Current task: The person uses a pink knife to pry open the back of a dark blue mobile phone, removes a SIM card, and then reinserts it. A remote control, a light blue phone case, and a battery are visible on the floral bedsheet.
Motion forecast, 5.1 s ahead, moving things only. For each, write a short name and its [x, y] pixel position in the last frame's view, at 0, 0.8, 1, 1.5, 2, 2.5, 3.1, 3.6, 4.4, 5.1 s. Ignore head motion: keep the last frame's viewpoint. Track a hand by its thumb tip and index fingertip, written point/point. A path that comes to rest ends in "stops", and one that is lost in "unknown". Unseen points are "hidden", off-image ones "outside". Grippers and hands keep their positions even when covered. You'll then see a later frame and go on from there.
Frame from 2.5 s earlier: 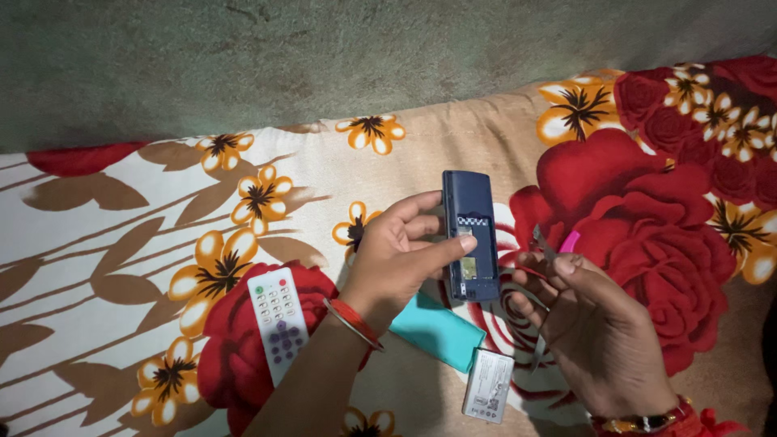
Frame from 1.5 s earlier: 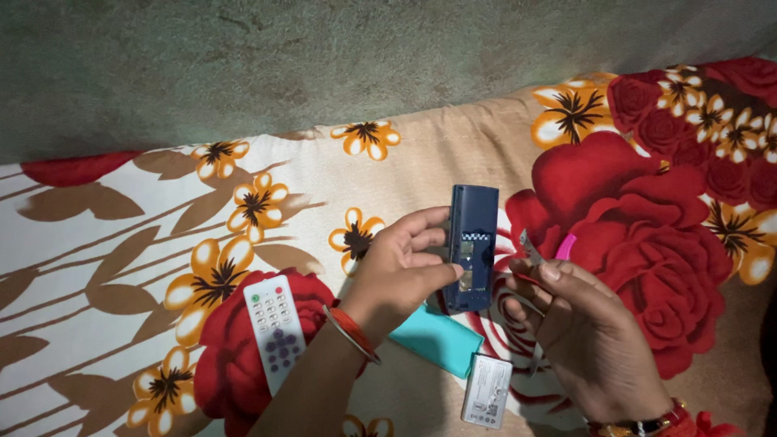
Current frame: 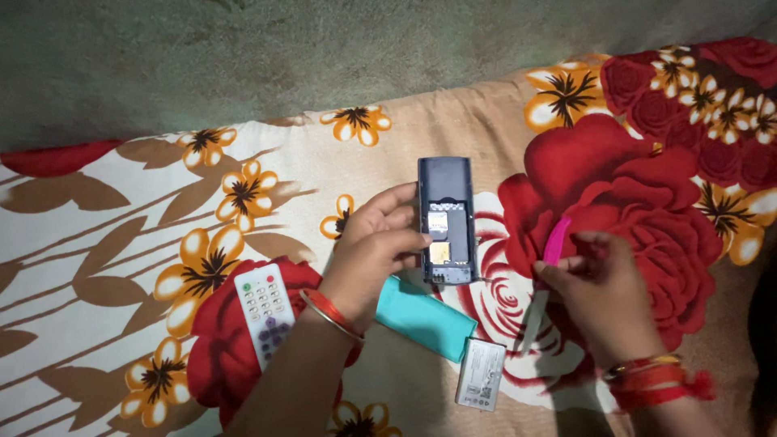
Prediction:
dark blue mobile phone: [447, 220] [452, 217] [449, 216] [447, 218] [458, 225] [456, 255] [457, 248] [460, 237] [454, 237] [453, 240]
pink-handled knife: [544, 282] [559, 245] [566, 243] [563, 247] [572, 240] [564, 242] [565, 240] [570, 238] [560, 240] [561, 239]
left hand: [422, 238]/[429, 190] [429, 243]/[428, 184] [430, 243]/[424, 182] [440, 240]/[427, 185] [441, 242]/[433, 190] [439, 218]/[465, 234] [457, 280]/[468, 231] [424, 214]/[441, 224] [419, 208]/[437, 223] [412, 207]/[431, 226]
right hand: [546, 261]/[573, 238] [591, 242]/[603, 235] [596, 244]/[616, 233] [579, 245]/[609, 246] [600, 235]/[615, 230] [600, 230]/[599, 231] [596, 229]/[591, 231] [601, 231]/[604, 228] [589, 230]/[587, 235] [593, 233]/[587, 232]

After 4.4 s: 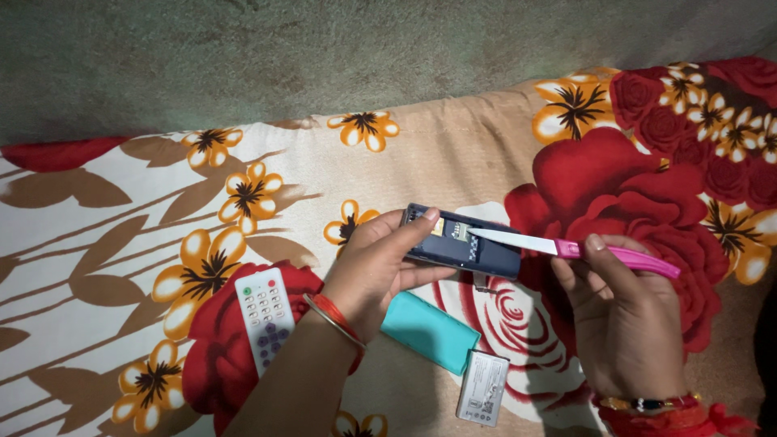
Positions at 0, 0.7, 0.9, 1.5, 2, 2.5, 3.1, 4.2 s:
dark blue mobile phone: [463, 243] [461, 245] [462, 246] [462, 249] [460, 244] [445, 227] [440, 219] [437, 234]
pink-handled knife: [569, 249] [571, 248] [573, 248] [574, 247] [570, 249] [587, 250] [544, 263] [532, 259]
left hand: [428, 212]/[445, 228] [420, 211]/[439, 231] [419, 211]/[438, 231] [418, 212]/[436, 231] [425, 212]/[442, 230] [407, 220]/[426, 208] [399, 231]/[422, 210] [415, 254]/[419, 217]
right hand: [600, 240]/[598, 245] [605, 243]/[598, 242] [608, 244]/[606, 239] [606, 241]/[603, 237] [601, 240]/[601, 240] [621, 244]/[630, 238] [554, 266]/[574, 270] [537, 268]/[551, 259]

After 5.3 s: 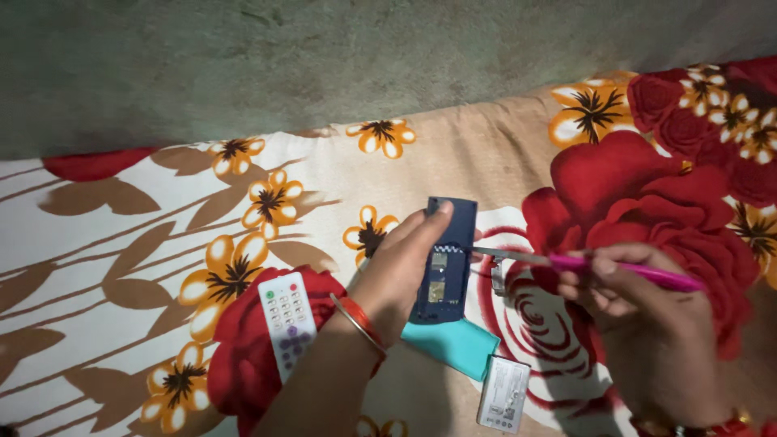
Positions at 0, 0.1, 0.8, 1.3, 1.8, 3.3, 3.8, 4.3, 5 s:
dark blue mobile phone: [444, 260] [441, 257] [448, 240] [441, 245] [436, 245] [429, 241] [425, 235] stops
pink-handled knife: [571, 262] [576, 266] [579, 319] [543, 317] [545, 318] [580, 305] [616, 287] [616, 294] [575, 274]
left hand: [444, 208]/[460, 227] [437, 199]/[466, 225] [448, 191]/[466, 202] [439, 195]/[456, 203] [426, 193]/[452, 206] [412, 187]/[445, 206] [397, 184]/[428, 190] [397, 185]/[427, 191] [408, 186]/[441, 202]
right hand: [611, 264]/[600, 258] [630, 265]/[614, 262] [575, 338]/[609, 334] [548, 349]/[575, 332] [558, 341]/[584, 325] [634, 319]/[622, 311] [667, 288]/[645, 287] [668, 291]/[650, 291] [614, 281]/[661, 255]

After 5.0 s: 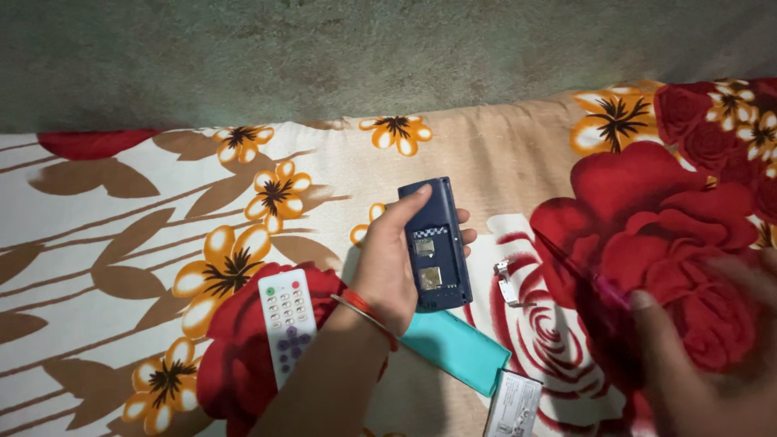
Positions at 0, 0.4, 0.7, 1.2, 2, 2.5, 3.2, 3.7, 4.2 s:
dark blue mobile phone: [435, 244] [437, 243] [469, 256] [464, 223] stops
pink-handled knife: [609, 291] [550, 275] stops
small silver metal bracket: [506, 284] [506, 284] [525, 294] [527, 296] [534, 297] [534, 297] [519, 306] [518, 308] [526, 304]
left hand: [422, 189]/[453, 207] [431, 198]/[448, 203] [486, 228]/[476, 222] [508, 293]/[519, 260] [508, 295]/[522, 252] [505, 293]/[524, 252] [510, 309]/[528, 263] [510, 312]/[529, 261] [516, 310]/[528, 259]
right hand: [630, 298]/[682, 274] [508, 330]/[511, 290] [538, 316]/[553, 281] [547, 310]/[550, 287] [559, 305]/[565, 287] [558, 303]/[566, 287] [536, 310]/[541, 304] [536, 308]/[536, 306] [545, 303]/[538, 308]

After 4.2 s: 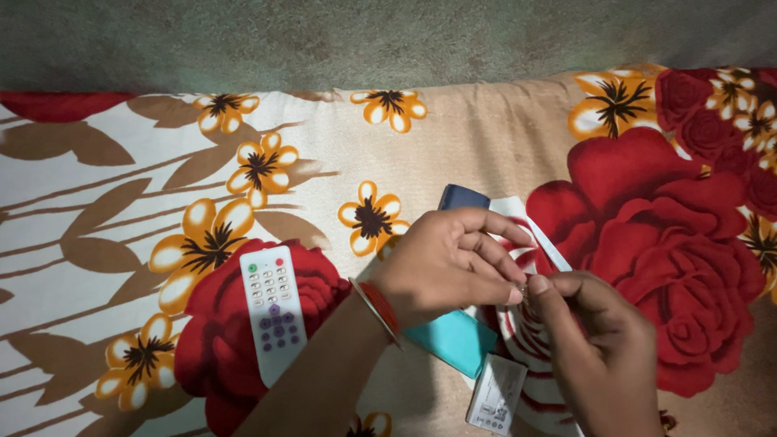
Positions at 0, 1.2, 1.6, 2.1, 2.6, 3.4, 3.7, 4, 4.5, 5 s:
left hand: [513, 295]/[526, 243] [508, 287]/[518, 243] [504, 271]/[503, 247] [505, 291]/[516, 247] [508, 296]/[520, 245] [514, 294]/[523, 249] [511, 284]/[514, 265] [515, 290]/[517, 273] [518, 271]/[521, 277] [524, 271]/[532, 275]
right hand: [541, 289]/[532, 294] [539, 296]/[527, 285] [542, 294]/[518, 284] [544, 287]/[527, 298] [549, 290]/[525, 295] [543, 288]/[529, 293] [564, 281]/[538, 283] [553, 282]/[535, 284] stops

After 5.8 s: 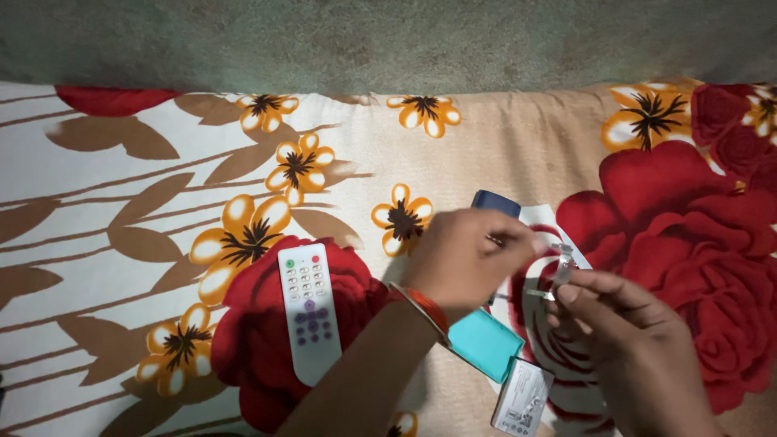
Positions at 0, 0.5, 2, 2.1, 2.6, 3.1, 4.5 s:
dark blue mobile phone: [495, 209] [493, 236] [496, 241] [496, 245] [491, 266] stops
pink-handled knife: [585, 263] [585, 263] [677, 242] [700, 232] [697, 288] [648, 290] [660, 286]
small silver metal bracket: [560, 269] [544, 277] stops
left hand: [535, 250]/[527, 244] [498, 272]/[478, 185] [504, 208]/[511, 211] [508, 209]/[514, 213] [520, 224]/[520, 228] [520, 225]/[516, 233] [529, 254]/[510, 258]
right hand: [574, 296]/[566, 283] [569, 296]/[557, 283] [688, 283]/[711, 266] [724, 283]/[743, 264] [714, 292]/[658, 261] [683, 341]/[701, 323] [659, 317]/[648, 287]

